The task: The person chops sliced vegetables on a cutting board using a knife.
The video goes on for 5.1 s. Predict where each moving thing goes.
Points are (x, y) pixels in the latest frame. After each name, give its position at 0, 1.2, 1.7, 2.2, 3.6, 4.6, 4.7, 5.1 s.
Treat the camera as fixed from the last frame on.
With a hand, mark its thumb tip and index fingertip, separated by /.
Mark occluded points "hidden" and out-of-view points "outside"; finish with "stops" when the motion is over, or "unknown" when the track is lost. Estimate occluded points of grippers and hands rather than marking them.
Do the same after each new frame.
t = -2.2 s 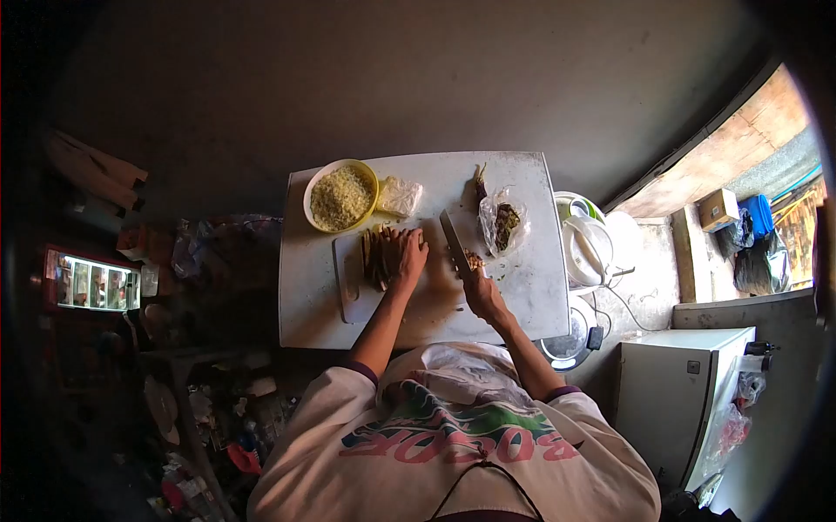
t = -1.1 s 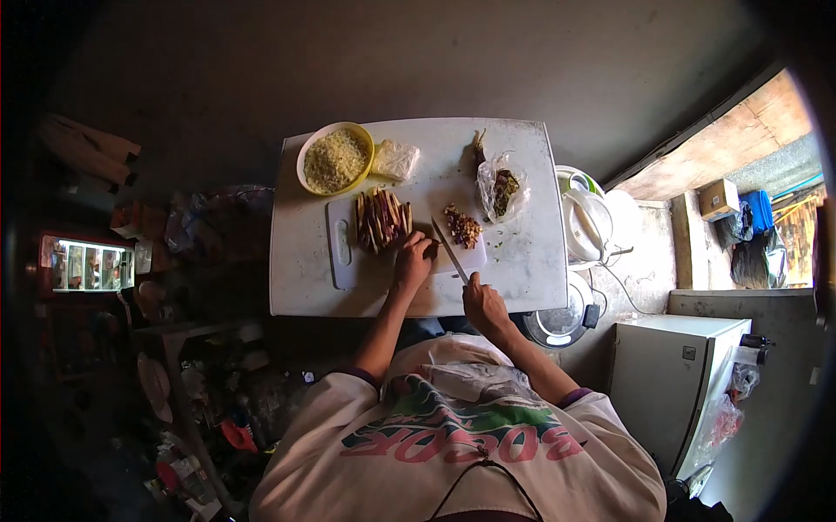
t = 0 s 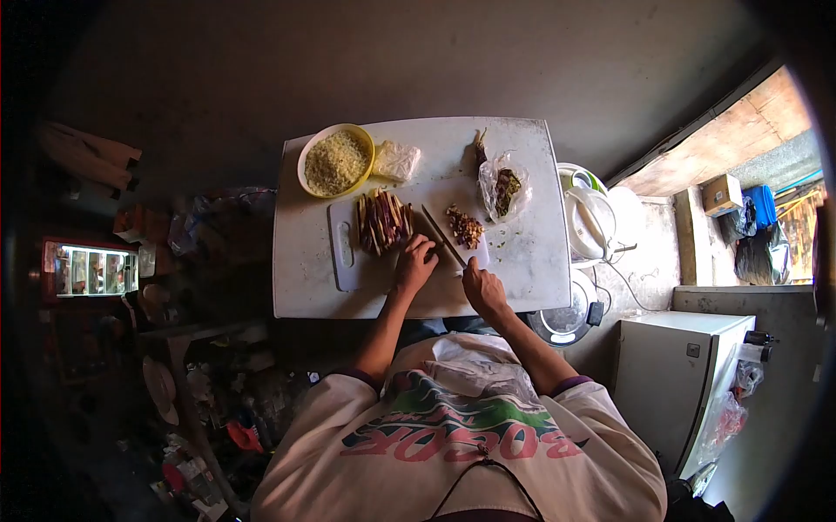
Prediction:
kitchen knife: (445, 239) (436, 224) (439, 237) (438, 233) (433, 223) (436, 235) (431, 228) (435, 227)
right hand: (468, 275)/(475, 258) (455, 257)/(462, 244) (457, 273)/(464, 261) (458, 266)/(463, 256) (452, 256)/(458, 252) (454, 271)/(460, 261) (449, 261)/(455, 252) (453, 260)/(459, 254)

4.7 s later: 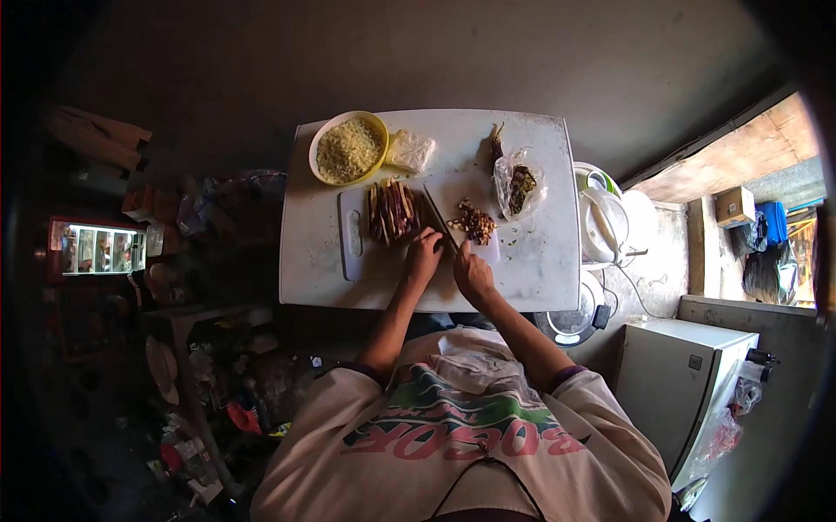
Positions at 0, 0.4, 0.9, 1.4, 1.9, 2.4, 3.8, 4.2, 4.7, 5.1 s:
kitchen knife: (443, 222) (447, 221) (438, 211) (446, 230) (437, 211) (450, 228) (458, 215) (460, 225) (460, 244) (444, 214)
thin purple eggplant strip: hidden hidden hidden hidden hidden hidden (422, 212) (439, 234) stops
left hand: (438, 247)/(440, 236) (438, 242)/(440, 234) (435, 244)/(437, 235) (439, 245)/(437, 238) (433, 243)/(437, 235) (440, 239)/(437, 234) (440, 224)/(442, 210) (444, 246)/(445, 236) stops
right hand: (459, 257)/(465, 248) (463, 255)/(469, 250) (455, 246)/(462, 241) (462, 268)/(468, 262) (459, 241)/(464, 237) (465, 265)/(474, 261) (470, 254)/(478, 247) (474, 262)/(481, 256) (475, 282)/(484, 270) (460, 252)/(470, 241)

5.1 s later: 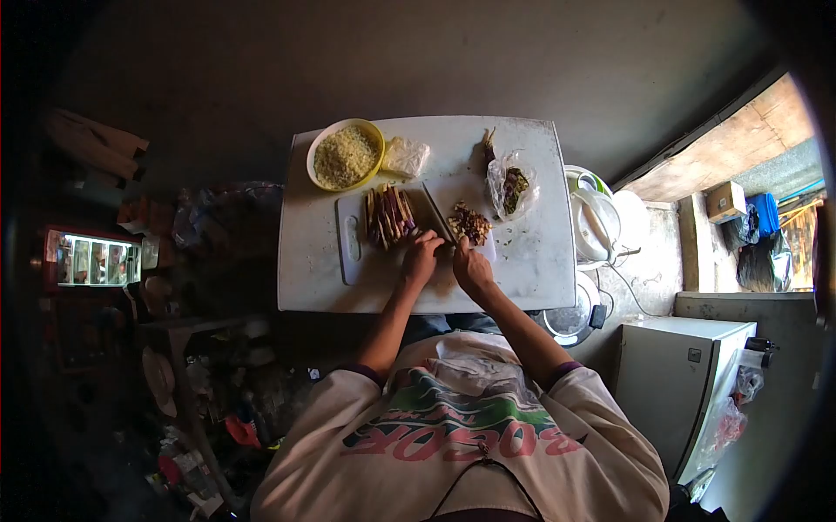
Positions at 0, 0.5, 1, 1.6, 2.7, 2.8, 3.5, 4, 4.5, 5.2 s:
kitchen knife: (440, 217) (448, 222) (445, 228) (451, 236) (445, 234) (441, 227) (444, 229) (434, 212) (443, 230) (440, 219)
right hand: (457, 252)/(466, 242) (465, 254)/(472, 246) (464, 264)/(471, 250) (467, 273)/(474, 261) (462, 270)/(469, 262) (459, 263)/(465, 256) (460, 266)/(466, 254) (453, 246)/(459, 236) (461, 265)/(467, 255) (458, 253)/(463, 242)

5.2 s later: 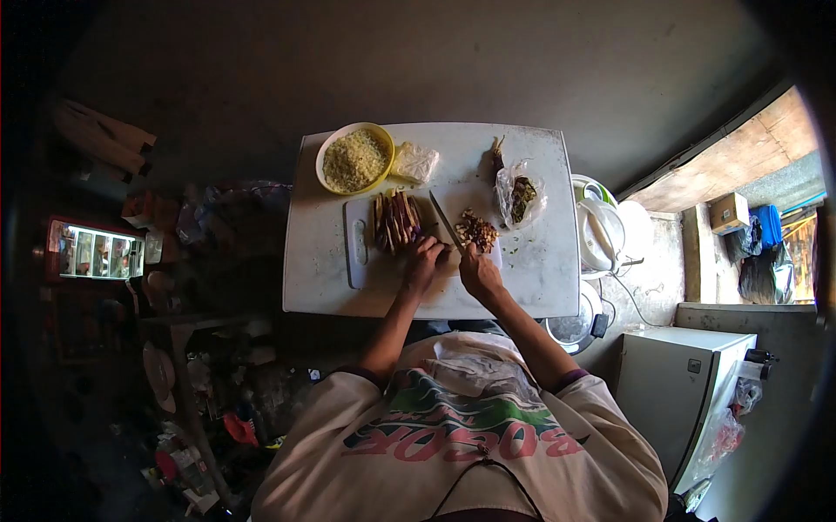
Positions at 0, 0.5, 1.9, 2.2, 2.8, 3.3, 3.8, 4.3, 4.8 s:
kitchen knife: (448, 226) (441, 213) (436, 217) (444, 224) (443, 219) (448, 220) (454, 225) (458, 230) (461, 247)
thin purple eggplant strip: hidden hidden hidden hidden hidden (427, 229) (424, 229) (431, 241) (447, 253)
left hand: (439, 255)/(445, 246) (436, 256)/(441, 248) (435, 250)/(441, 243) (438, 253)/(440, 248) (440, 251)/(440, 245) (441, 250)/(442, 242) (431, 244)/(432, 231) (441, 253)/(439, 240) (445, 264)/(447, 252)
right hand: (465, 260)/(470, 249) (459, 247)/(466, 236) (453, 249)/(459, 239) (456, 257)/(463, 239) (455, 256)/(462, 251) (464, 257)/(469, 247) (467, 261)/(475, 257) (472, 265)/(479, 259) (476, 280)/(485, 275)

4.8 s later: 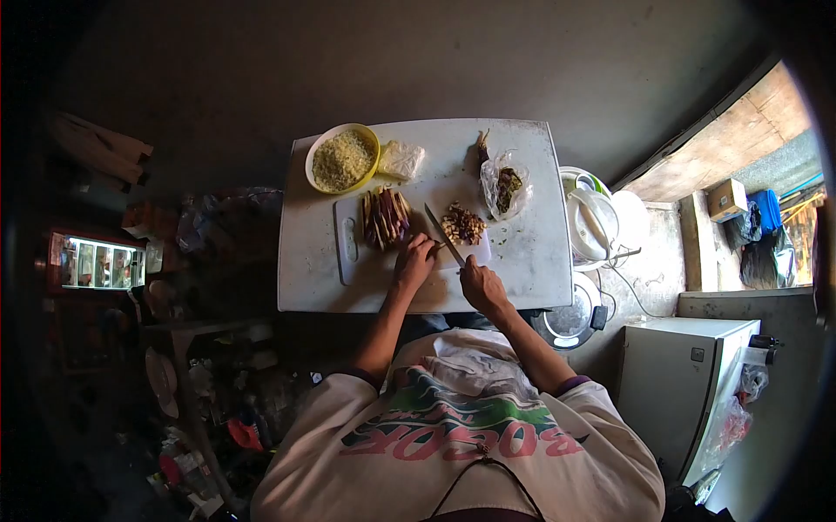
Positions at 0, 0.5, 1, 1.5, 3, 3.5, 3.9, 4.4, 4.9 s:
kitchen knife: (447, 239) (439, 237) (441, 236) (429, 219) (421, 217) (425, 225) (430, 225) (422, 215) (426, 234)
thin purple eggplant strip: (434, 245) (430, 248) (429, 249) (420, 248) stops
right hand: (464, 271)/(473, 266) (459, 273)/(464, 262) (459, 269)/(464, 261) (451, 251)/(457, 236) (449, 250)/(450, 237) (442, 260)/(448, 253) (444, 259)/(450, 244) (447, 247)/(452, 240) (443, 269)/(449, 259)

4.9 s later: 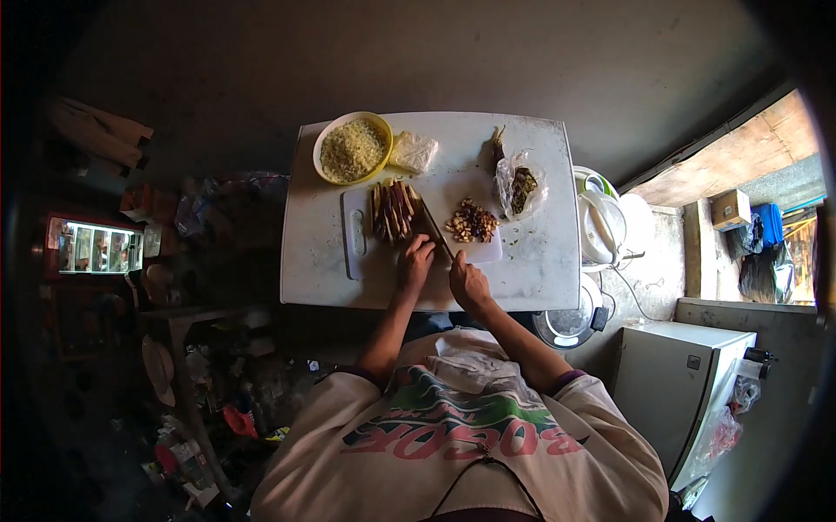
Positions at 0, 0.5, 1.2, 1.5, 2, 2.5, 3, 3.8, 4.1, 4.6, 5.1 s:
kitchen knife: (438, 231) (441, 224) (441, 222) (444, 227) (431, 222) (441, 222) (442, 222) (448, 223) (455, 216) stops
left hand: (427, 252)/(432, 242) (428, 248)/(431, 241) (429, 247)/(432, 240) (439, 244)/(439, 240) (428, 248)/(434, 239) (437, 246)/(438, 235) (436, 246)/(436, 235) (416, 230)/(415, 228) (412, 210)/(408, 206) (413, 202)/(398, 190) (405, 204)/(397, 198)
right hand: (454, 267)/(460, 258) (458, 258)/(465, 243) (460, 253)/(464, 237) (460, 264)/(466, 256) (450, 256)/(458, 239) (460, 257)/(465, 249) (462, 256)/(467, 245) (461, 261)/(469, 259) (467, 253)/(475, 251) stops

